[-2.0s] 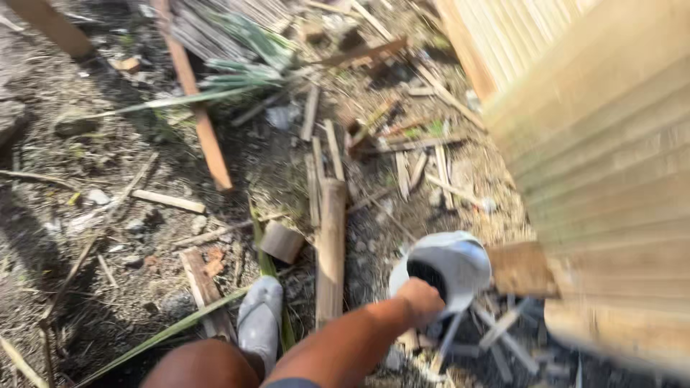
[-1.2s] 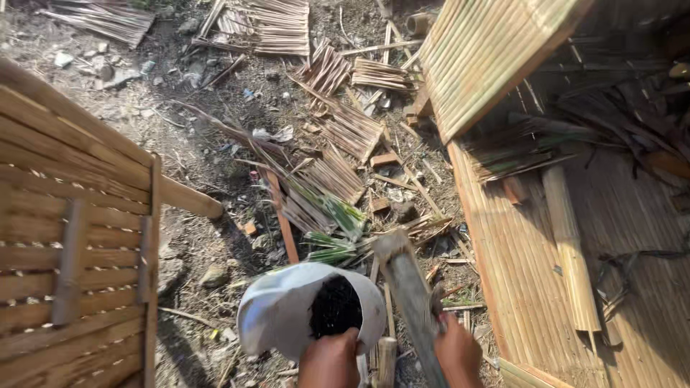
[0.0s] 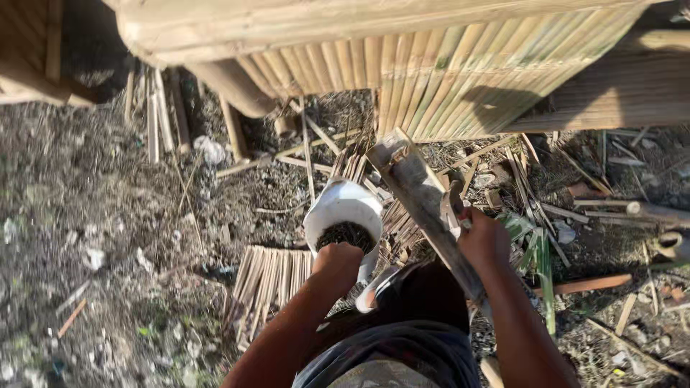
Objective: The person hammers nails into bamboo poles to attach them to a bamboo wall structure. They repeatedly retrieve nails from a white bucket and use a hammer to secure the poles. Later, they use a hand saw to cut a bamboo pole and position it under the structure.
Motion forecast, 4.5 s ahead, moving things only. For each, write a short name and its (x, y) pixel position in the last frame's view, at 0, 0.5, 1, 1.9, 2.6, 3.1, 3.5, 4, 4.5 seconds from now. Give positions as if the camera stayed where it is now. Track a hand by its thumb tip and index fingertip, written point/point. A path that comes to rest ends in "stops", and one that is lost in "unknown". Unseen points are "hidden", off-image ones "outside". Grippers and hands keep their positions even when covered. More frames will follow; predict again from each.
white plastic bucket of nails: (344, 224) (351, 182) stops
split bamboo pole piece: (426, 216) (416, 180) (390, 179) (361, 143) (386, 118) (384, 119) (382, 123) (380, 127) (384, 118)
red-handled claw hammer: (457, 211) hidden hidden (402, 186) (413, 170) (404, 136) stops
left hand: (349, 264)/(352, 262) (352, 200)/(352, 199) (362, 186)/(361, 192) (369, 162)/(363, 136) (395, 138)/(371, 113) (396, 134)/(371, 103) (365, 195)/(368, 193) (365, 196)/(367, 193) (366, 176)/(370, 177)
right hand: (466, 220)/(468, 211) (416, 182)/(398, 179) (385, 179)/(380, 175) (397, 178)/(396, 178) (406, 171)/(406, 169) (383, 129)/(404, 129) unknown

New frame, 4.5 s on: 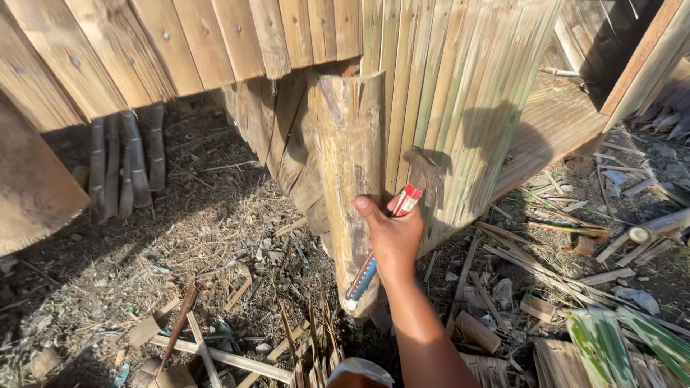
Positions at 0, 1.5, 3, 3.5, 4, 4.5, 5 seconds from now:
split bamboo pole piece: (351, 189) (354, 159) (352, 172) stops
red-handled claw hammer: (405, 202) (388, 316) (406, 259) (436, 261) (475, 306) (425, 249) (488, 301)
left hand: (365, 357)/(375, 355) (371, 154)/(383, 134) (384, 231)/(318, 192) (383, 221)/(318, 186) stops
right hand: (362, 197)/(391, 205) (417, 314)/(396, 314) (404, 313)/(382, 309) (414, 292)/(399, 301) (404, 311)/(385, 296) (405, 270)/(396, 276) (413, 281)/(396, 289)

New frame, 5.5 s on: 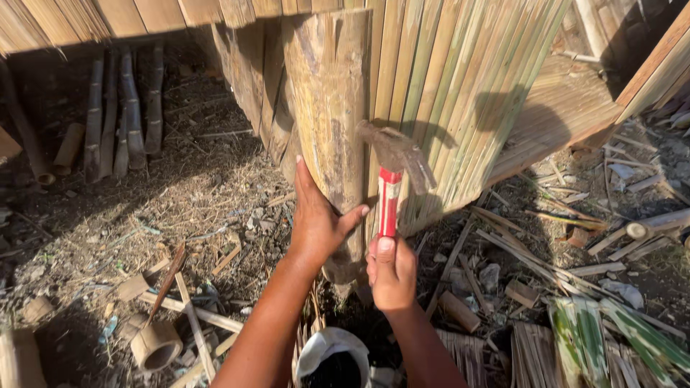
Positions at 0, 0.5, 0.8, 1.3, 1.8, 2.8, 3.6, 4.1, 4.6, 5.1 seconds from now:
split bamboo pole piece: (330, 145) (301, 165) stops
red-handled claw hammer: (390, 189) (417, 274) (410, 277) (372, 257) (355, 276) (323, 308) (331, 281) (284, 340) (283, 275) outside
metal nail: hidden hidden hidden (345, 323) (332, 292) (307, 230) (315, 227) (315, 227) hidden hidden
left hand: (369, 207)/(292, 150) outside (338, 377)/(340, 369) (326, 346)/(321, 337) (272, 261)/(270, 269) (298, 236)/(294, 226) (327, 246)/(295, 237) (340, 250)/(300, 240) (358, 251)/(316, 238) (349, 246)/(307, 234)
right hand: (390, 251)/(373, 262) (405, 321)/(390, 325) (397, 320)/(384, 324) (370, 308)/(366, 314) (364, 315)/(387, 335) (333, 341)/(337, 315) (345, 318)/(360, 299) (286, 354)/(302, 337) (294, 319)/(315, 319) (266, 332)/(285, 324)

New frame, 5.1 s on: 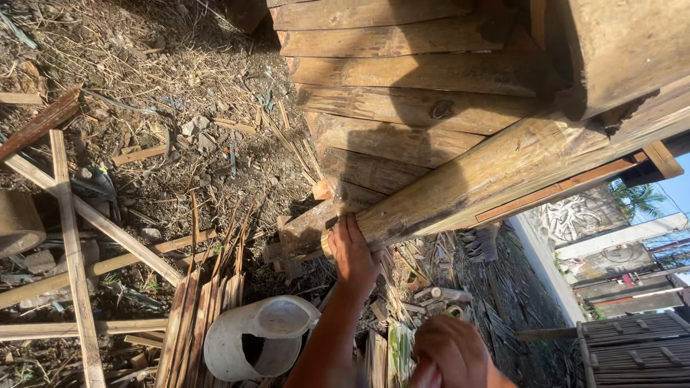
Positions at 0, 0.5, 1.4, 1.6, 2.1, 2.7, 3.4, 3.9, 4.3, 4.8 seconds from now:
red-handled claw hammer: (426, 374) (389, 241) (421, 298) (388, 319) (387, 316) (387, 296) (404, 311) (415, 372) outside (374, 286)
metal nail: hidden hidden hidden hidden hidden (397, 274) (395, 252) (393, 250) (393, 250) hidden
left hand: (376, 239)/(346, 209) (376, 245)/(355, 218) (363, 278)/(353, 261) (300, 363)/(293, 357) (256, 334)/(249, 333) (393, 284)/(405, 278) (394, 252)/(407, 253) (398, 257)/(406, 221) (387, 258)/(377, 209) (387, 263)/(383, 214)
right hand: (412, 306)/(417, 304) (409, 292)/(422, 292) (409, 322)/(396, 322) (378, 339)/(362, 344) (380, 340)/(365, 343) (382, 322)/(366, 324) (408, 347)/(382, 340) (412, 376)/(386, 359) (414, 348)/(396, 347) (378, 326)/(359, 328)

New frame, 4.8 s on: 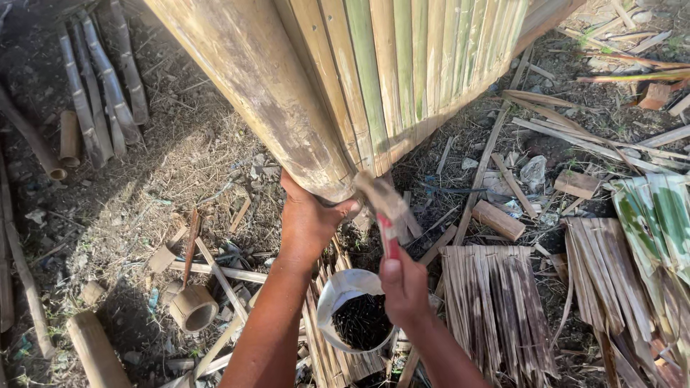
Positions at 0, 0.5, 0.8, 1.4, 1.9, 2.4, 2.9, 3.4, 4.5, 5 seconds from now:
red-handled claw hammer: (388, 228) (415, 285) (408, 286) (450, 308) (393, 233) (436, 264) (436, 256) (382, 232) (356, 232) (396, 225)
left hand: (360, 202)/(289, 162) (354, 203)/(286, 159) (352, 203)/(291, 160) (350, 204)/(289, 158) (349, 206)/(288, 158) (360, 314)/(363, 311) (363, 321)/(365, 314) (365, 322)/(367, 312) (380, 311)/(378, 307) (352, 258)/(361, 237)
right hand: (413, 280)/(398, 288) (431, 316)/(425, 306) (429, 299)/(412, 297) (409, 278)/(398, 273) (402, 265)/(393, 275) (428, 299)/(414, 307) (430, 297)/(413, 314) (378, 295)/(366, 313) (353, 300)/(339, 322) (388, 296)/(363, 305)

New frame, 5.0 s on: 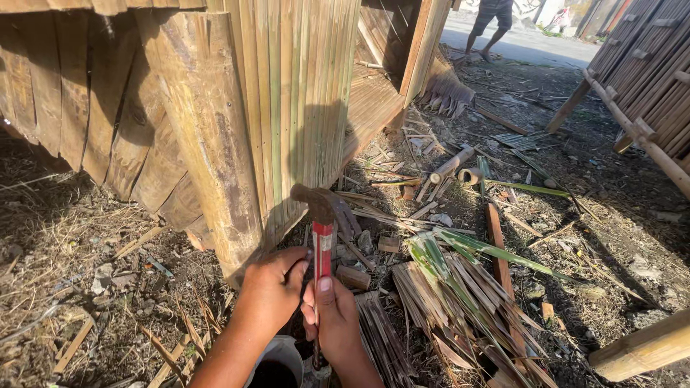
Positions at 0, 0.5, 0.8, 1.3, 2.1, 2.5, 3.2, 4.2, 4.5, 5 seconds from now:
red-handled claw hammer: (322, 239) (293, 228) (285, 209) (227, 205) (235, 210) (196, 173) (192, 181) (229, 226) (255, 187) (321, 245)
metal nail: (306, 239) (219, 187) (150, 167) (169, 142) (189, 144) (199, 126) hidden hidden hidden hidden
left hand: (302, 263)/(305, 249) (225, 197)/(228, 184) (159, 152)/(163, 137) (165, 140)/(165, 125) (186, 137)/(177, 125) (246, 143)/(170, 133) (242, 146)/(161, 135) (224, 123)/(148, 106) (239, 141)/(170, 142) (240, 147)/(174, 145)
right hand: (327, 278)/(308, 299) (300, 269)/(304, 280) (312, 250)/(327, 235) (276, 245)/(286, 217) (277, 233)/(290, 217) (233, 240)/(259, 223) (233, 210)/(251, 198) (240, 179)/(263, 160) (292, 209)/(313, 199) (331, 273)/(321, 282)

